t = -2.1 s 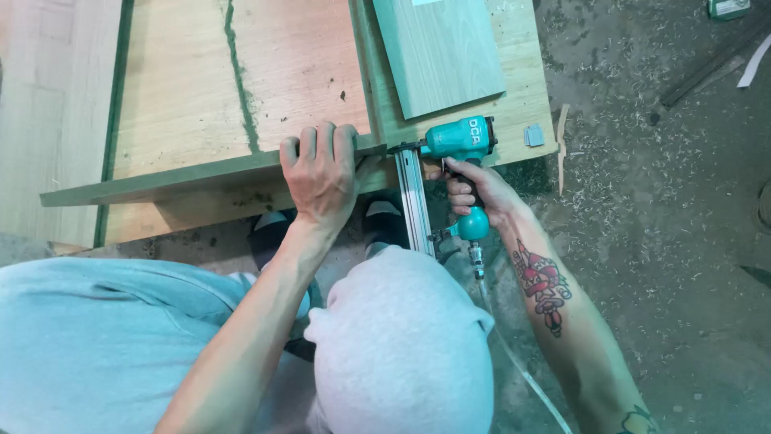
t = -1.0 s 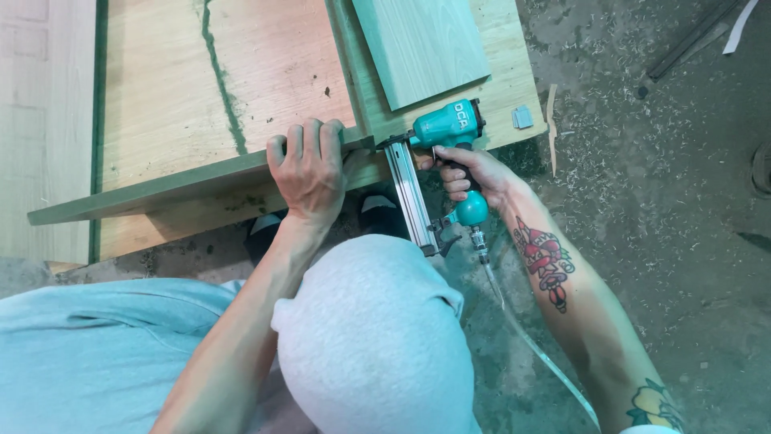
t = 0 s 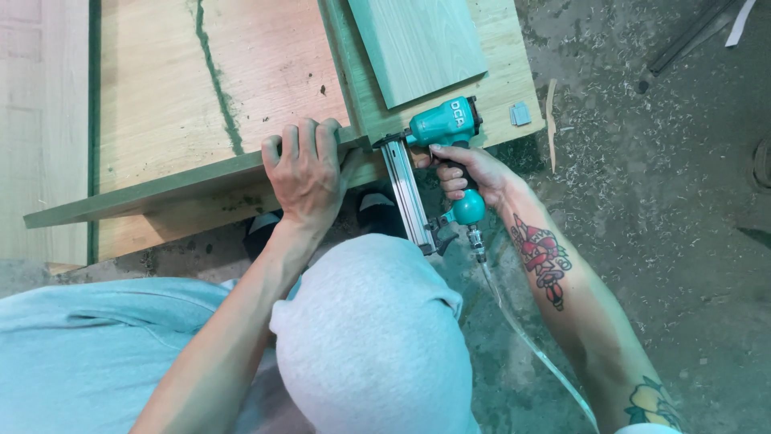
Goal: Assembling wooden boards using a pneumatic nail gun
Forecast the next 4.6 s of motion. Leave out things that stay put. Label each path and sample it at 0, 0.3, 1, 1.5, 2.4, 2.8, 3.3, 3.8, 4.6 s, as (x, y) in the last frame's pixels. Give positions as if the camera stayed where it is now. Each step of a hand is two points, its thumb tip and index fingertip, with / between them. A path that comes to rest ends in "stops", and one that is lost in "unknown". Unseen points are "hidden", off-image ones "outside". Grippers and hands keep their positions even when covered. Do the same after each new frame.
left hand: (358, 132)/(331, 124) (354, 131)/(328, 124) (351, 128)/(328, 120) (372, 212)/(363, 190) (386, 176)/(378, 168) (388, 173)/(383, 163) (389, 169)/(381, 163) (388, 170)/(382, 162) (383, 171)/(382, 163)

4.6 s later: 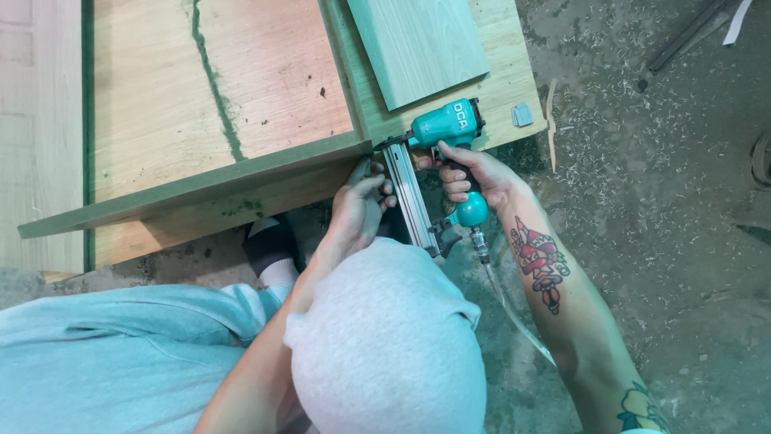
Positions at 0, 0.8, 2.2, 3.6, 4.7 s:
left hand: (383, 175)/(382, 167) (385, 177)/(384, 166) (307, 159)/(314, 137) (308, 158)/(313, 147) (331, 129)/(332, 133)

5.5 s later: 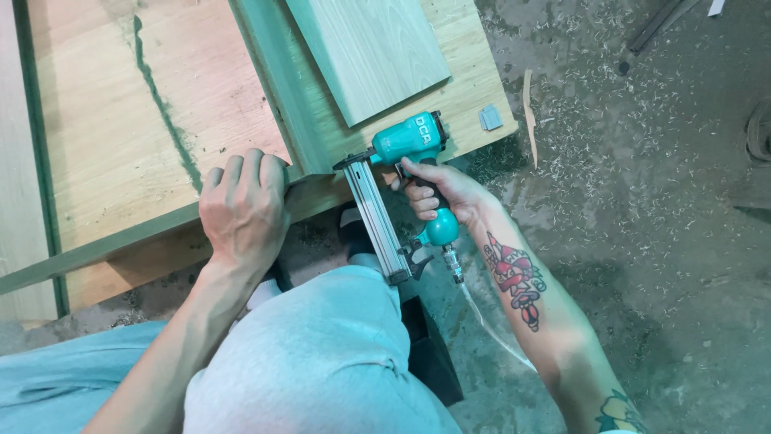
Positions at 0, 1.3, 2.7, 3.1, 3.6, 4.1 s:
right hand: (405, 154)/(404, 182) (406, 151)/(392, 180) (405, 142)/(406, 176) (404, 142)/(403, 177) (407, 136)/(422, 180) (409, 135)/(439, 182)

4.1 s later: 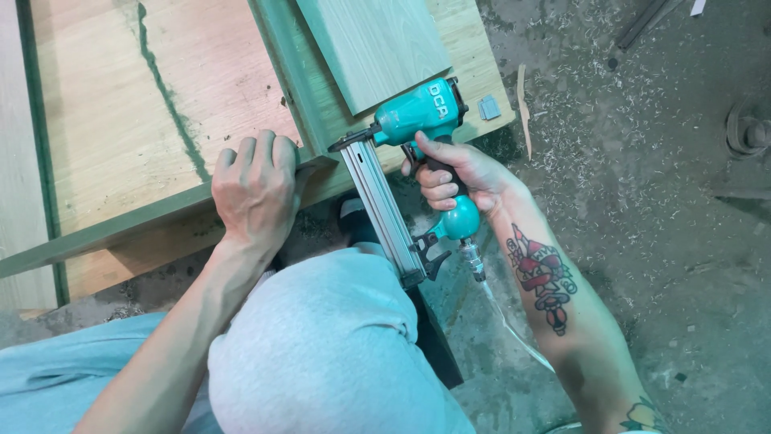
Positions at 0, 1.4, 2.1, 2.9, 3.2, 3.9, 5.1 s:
teal pneumatic nail gun: (418, 128) (431, 126) (439, 127) (430, 11) (414, 12) (414, 42) (414, 42)
short wooden board: (147, 217) (139, 212) (132, 237) (154, 217) (164, 207) (166, 233) (204, 221)
left hand: (285, 146)/(284, 152) (282, 171)/(267, 78) (295, 191)/(283, 168) (290, 187)/(278, 97) (307, 170)/(274, 77) (321, 192)/(304, 171) (340, 160)/(312, 150)
right hand: (415, 120)/(445, 167) (433, 139)/(407, 171) (439, 125)/(446, 178) (421, 35)/outside (401, 49)/outside (354, 200)/(358, 156) (399, 136)/(394, 95)

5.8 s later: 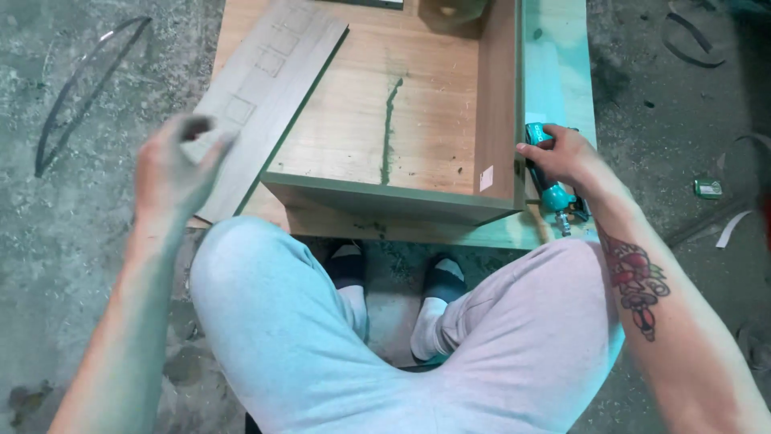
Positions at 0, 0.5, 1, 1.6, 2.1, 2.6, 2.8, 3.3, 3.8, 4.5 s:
wooden board with white sticker: (500, 96) (500, 96) (500, 96) (500, 96) (500, 96) (500, 96) (500, 96) (500, 96) (500, 96) (514, 107)
long wooden board with square markings: (263, 96) (245, 96) (235, 95) (233, 76) (232, 87) (245, 93) (259, 88) (290, 90) (279, 98) (268, 106)
left hand: (228, 141)/(208, 122) (219, 222)/(204, 171) (212, 207)/(214, 174) (175, 179)/(184, 152) (209, 160)/(181, 137) (229, 130)/(214, 144) (252, 120)/(240, 135) (290, 123)/(276, 135) (272, 127)/(249, 110) (262, 153)/(245, 139)
right hand: (523, 150)/(547, 130) (498, 163)/(521, 160) (493, 159)/(513, 158) (500, 172)/(510, 161) (491, 167)/(517, 160) (496, 167)/(512, 154) (498, 166)/(516, 155) (502, 148)/(511, 146) (558, 155)/(548, 162) (528, 174)/(536, 172)

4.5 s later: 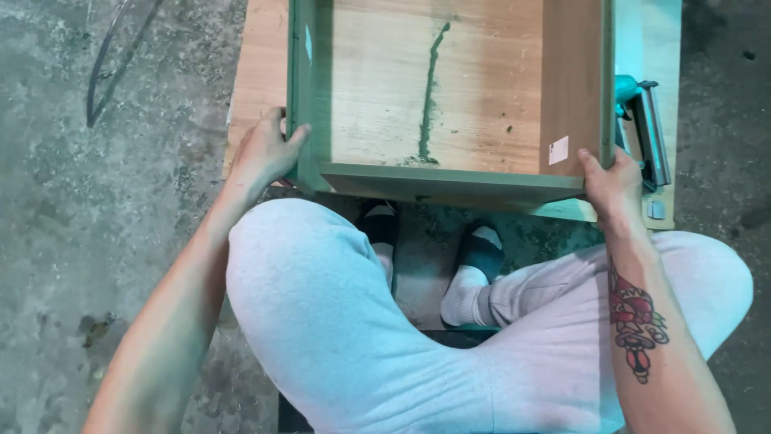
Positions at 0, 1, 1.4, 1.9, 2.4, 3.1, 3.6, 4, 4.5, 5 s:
short wooden board: (448, 186) (446, 182) (447, 199) (440, 203) (448, 186) (488, 125) (475, 108) (477, 100) (475, 105) (458, 113)
wooden board with white sticker: (576, 82) (559, 70) (558, 70) (492, 55) (455, 38) outside outside outside stops
long wooden board with square markings: (306, 78) (308, 70) (309, 71) (296, 98) (209, 82) (211, 133) (283, 151) (290, 147) (291, 155) (302, 158)
left hand: (304, 130)/(285, 115) (297, 120)/(320, 84) (298, 145)/(310, 153) (288, 190)/(306, 195) (233, 144)/(249, 130) (288, 219)/(307, 195) (431, 219)/(434, 206) (433, 208)/(433, 193) (426, 205)/(442, 190) (421, 203)/(428, 187)
right hand: (585, 157)/(593, 154) (567, 136)/(580, 131) (563, 148)/(574, 140) (527, 120)/(539, 112) (510, 82)/(507, 69) outside outside (449, 145)/(487, 122) (475, 125)/(481, 127) (437, 222)/(457, 199)

